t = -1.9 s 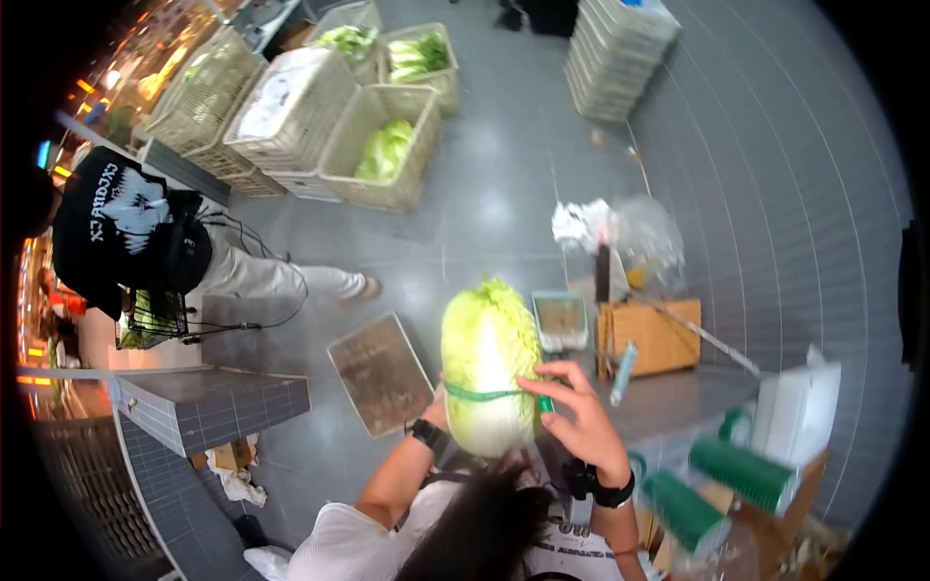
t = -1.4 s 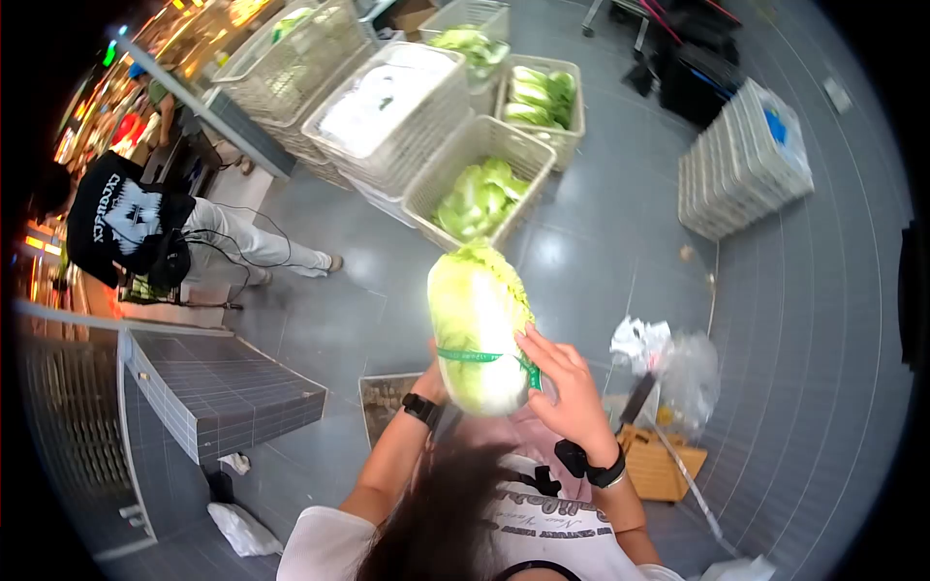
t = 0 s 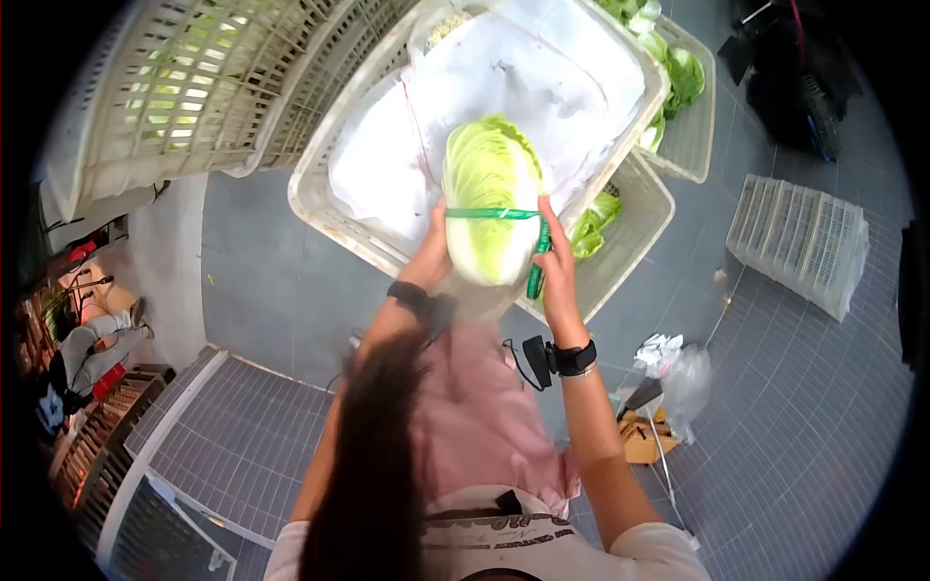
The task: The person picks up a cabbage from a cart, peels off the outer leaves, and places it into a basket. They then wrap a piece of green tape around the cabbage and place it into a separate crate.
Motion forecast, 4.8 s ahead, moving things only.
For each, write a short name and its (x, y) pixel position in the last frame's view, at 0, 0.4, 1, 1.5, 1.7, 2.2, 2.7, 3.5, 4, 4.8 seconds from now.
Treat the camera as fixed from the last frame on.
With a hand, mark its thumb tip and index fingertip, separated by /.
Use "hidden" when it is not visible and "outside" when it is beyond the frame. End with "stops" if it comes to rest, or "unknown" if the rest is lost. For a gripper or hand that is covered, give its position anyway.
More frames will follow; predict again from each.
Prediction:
napa cabbage: (493, 200) (460, 186) (445, 204) (415, 208) (406, 210) (407, 208) (413, 202) (413, 201) (413, 205) (410, 209)
roll of green tape: (539, 261) (479, 273) (408, 262) (371, 257) (360, 256) (291, 298) (304, 269) (419, 258) (445, 225) (482, 252)
left hand: (443, 195)/(473, 191) (462, 223)/(463, 202) (341, 265)/(325, 245) (366, 264)/(387, 263) (348, 262)/(356, 262) (282, 318)/(285, 308) (307, 290)/(305, 278) (460, 285)/(450, 256) (404, 263)/(391, 251) (400, 242)/(397, 242)
right hand: (539, 261)/(542, 203) (493, 278)/(512, 206) (476, 248)/(474, 221) (442, 241)/(442, 232) (422, 241)/(417, 232) (425, 248)/(408, 238) (414, 254)/(398, 239) (428, 259)/(432, 233) (447, 232)/(435, 233) (491, 230)/(481, 230)

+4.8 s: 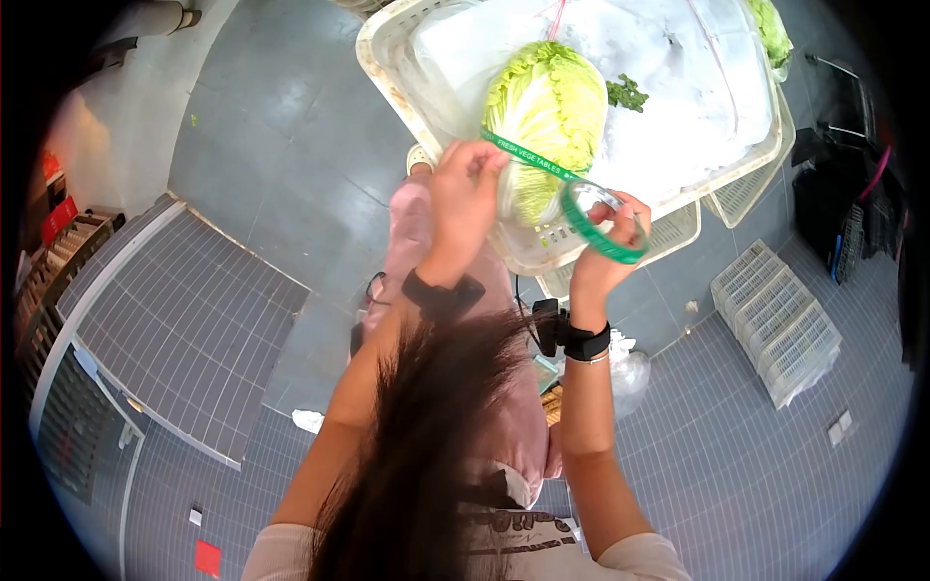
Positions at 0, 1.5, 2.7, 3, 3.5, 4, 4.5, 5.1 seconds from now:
napa cabbage: (543, 128) (557, 132) (559, 145) (605, 149) (590, 145) (593, 138) (591, 138) (586, 126)
roll of green tape: (603, 221) (618, 182) (644, 151) (677, 176) (640, 182) (671, 185) (640, 185) (611, 154)
left hand: (504, 156)/(497, 154) (560, 223)/(560, 168) (519, 117)/(513, 101) (543, 108)/(560, 114) (569, 193)/(522, 119) (574, 186)/(521, 113) (556, 196)/(506, 126) (573, 204)/(508, 116)
right hand: (630, 206)/(611, 195) (631, 170)/(624, 166) (646, 154)/(620, 141) (690, 179)/(671, 168) (663, 195)/(666, 185) (692, 199)/(697, 187) (650, 194)/(664, 179) (625, 150)/(594, 142)

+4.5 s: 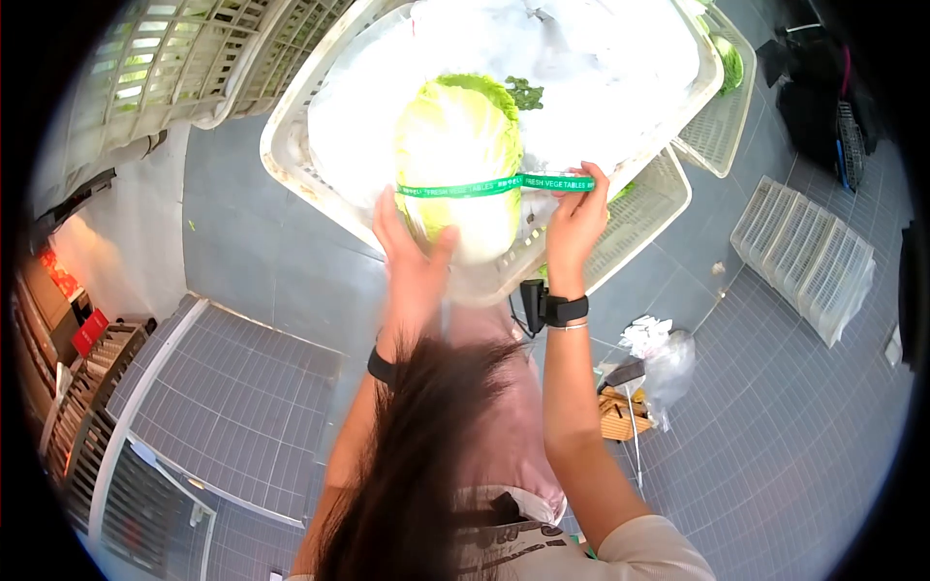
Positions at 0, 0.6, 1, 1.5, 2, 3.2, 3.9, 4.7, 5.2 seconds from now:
napa cabbage: (461, 167) (448, 160) (471, 165) (466, 159) (483, 151) (427, 156) (450, 160) (469, 152) (492, 144)
roll of green tape: (557, 183) (516, 164) (559, 196) (521, 194) (568, 185) hidden hidden (524, 255) hidden
left hand: (457, 233)/(389, 188) (481, 233)/(384, 179) (472, 248)/(407, 157) (417, 204)/(401, 161) (469, 181)/(416, 133) (447, 237)/(458, 216) (488, 213)/(486, 197) (493, 216)/(484, 206) (498, 206)/(508, 189)
right hand: (571, 188)/(580, 166) (524, 155)/(498, 158) (583, 186)/(553, 170) (550, 197)/(542, 172) (600, 195)/(586, 170) (490, 203)/(493, 199) (506, 205)/(513, 207) (489, 217)/(496, 232) (518, 213)/(515, 214)

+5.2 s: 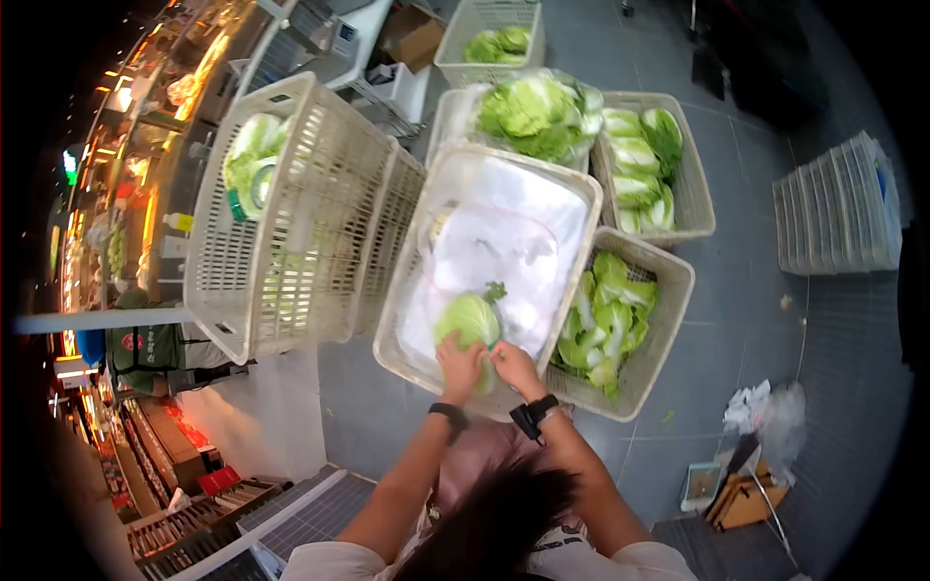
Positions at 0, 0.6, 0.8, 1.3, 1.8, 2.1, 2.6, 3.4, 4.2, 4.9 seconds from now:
napa cabbage: (466, 328) (460, 334) (462, 335) (461, 336) (462, 334) (463, 336) (461, 336) (459, 333) (455, 343) (454, 344)
roll of green tape: hidden hidden hidden hidden hidden hidden hidden hidden (564, 376) (492, 292)
left hand: (480, 356)/(482, 346) (482, 359)/(480, 356) (481, 360)/(480, 358) (482, 362)/(479, 365) (478, 355)/(476, 356) (482, 356)/(477, 354) (485, 373)/(489, 363) (479, 353)/(484, 345) (501, 359)/(498, 342) (476, 388)/(456, 363)
right hand: (492, 356)/(495, 357) (491, 360)/(489, 360) (491, 360)/(490, 360) (491, 360)/(490, 361) (487, 361)/(490, 364) (490, 365)/(493, 368) (501, 368)/(503, 372) (495, 386)/(493, 388) (549, 361)/(544, 366) (486, 330)/(493, 301)

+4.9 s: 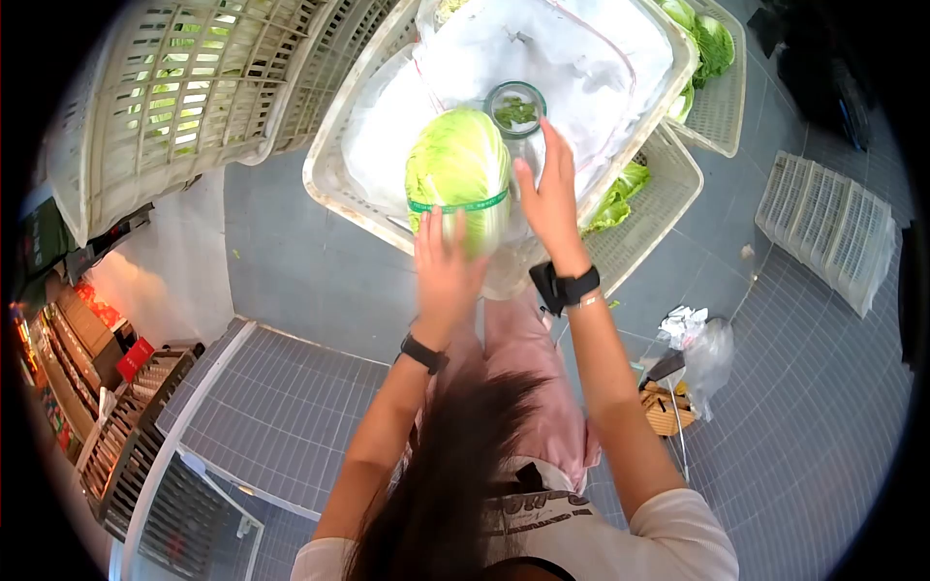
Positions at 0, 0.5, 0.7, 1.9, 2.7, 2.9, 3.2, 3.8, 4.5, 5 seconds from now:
napa cabbage: (458, 177) (459, 173) (455, 180) (593, 281) (746, 297) (760, 230) (768, 153) (702, 103) stops
left hand: (480, 254)/(460, 212) (473, 249)/(465, 209) (421, 232)/(400, 200) (584, 311)/(567, 276) (758, 304)/(745, 292) (767, 236)/(754, 230) (781, 144)/(767, 141) (714, 86)/(696, 88) (737, 229)/(730, 228) (649, 404)/(650, 398)
right hand: (518, 166)/(544, 125) (481, 200)/(510, 174) (478, 200)/(515, 175) (622, 366)/(644, 282) (775, 314)/(767, 289) (796, 246)/(782, 227) (795, 161)/(781, 147) (721, 103)/(714, 104) (765, 150)/(764, 155) (804, 281)/(795, 281)

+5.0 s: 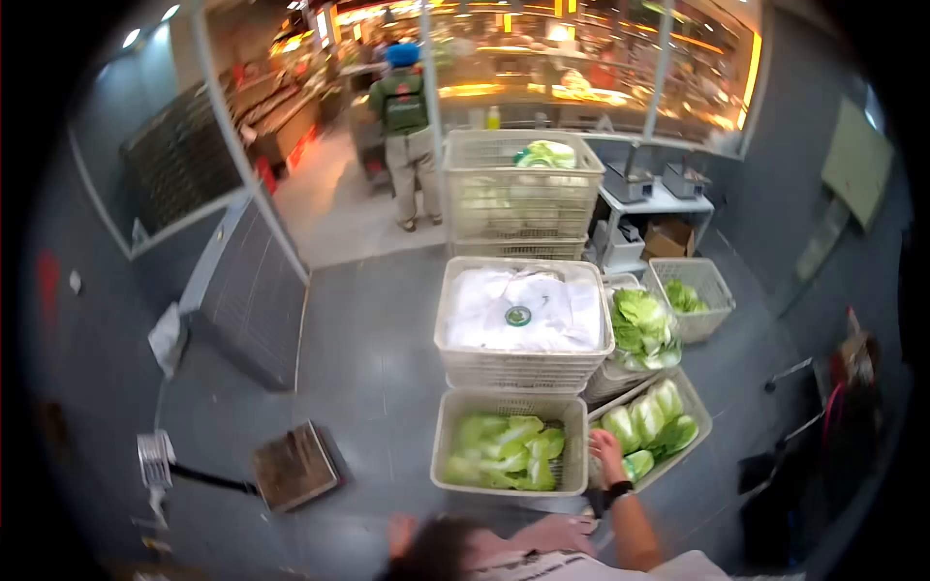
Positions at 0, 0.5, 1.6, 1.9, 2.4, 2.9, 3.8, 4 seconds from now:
left hand: (402, 514)/(405, 516) (96, 513)/(96, 487) (185, 153)/(189, 146) (210, 122)/(212, 117) (264, 106)/(263, 104) (339, 102)/(340, 112) (422, 161)/(419, 166) (429, 161)/(430, 165)
right hand: (596, 434)/(589, 438) (147, 477)/(114, 435) (283, 104)/(281, 100) (302, 93)/(301, 91) (388, 74)/(385, 75) (438, 75)/(442, 80) (396, 170)/(401, 170) (413, 158)/(420, 158)

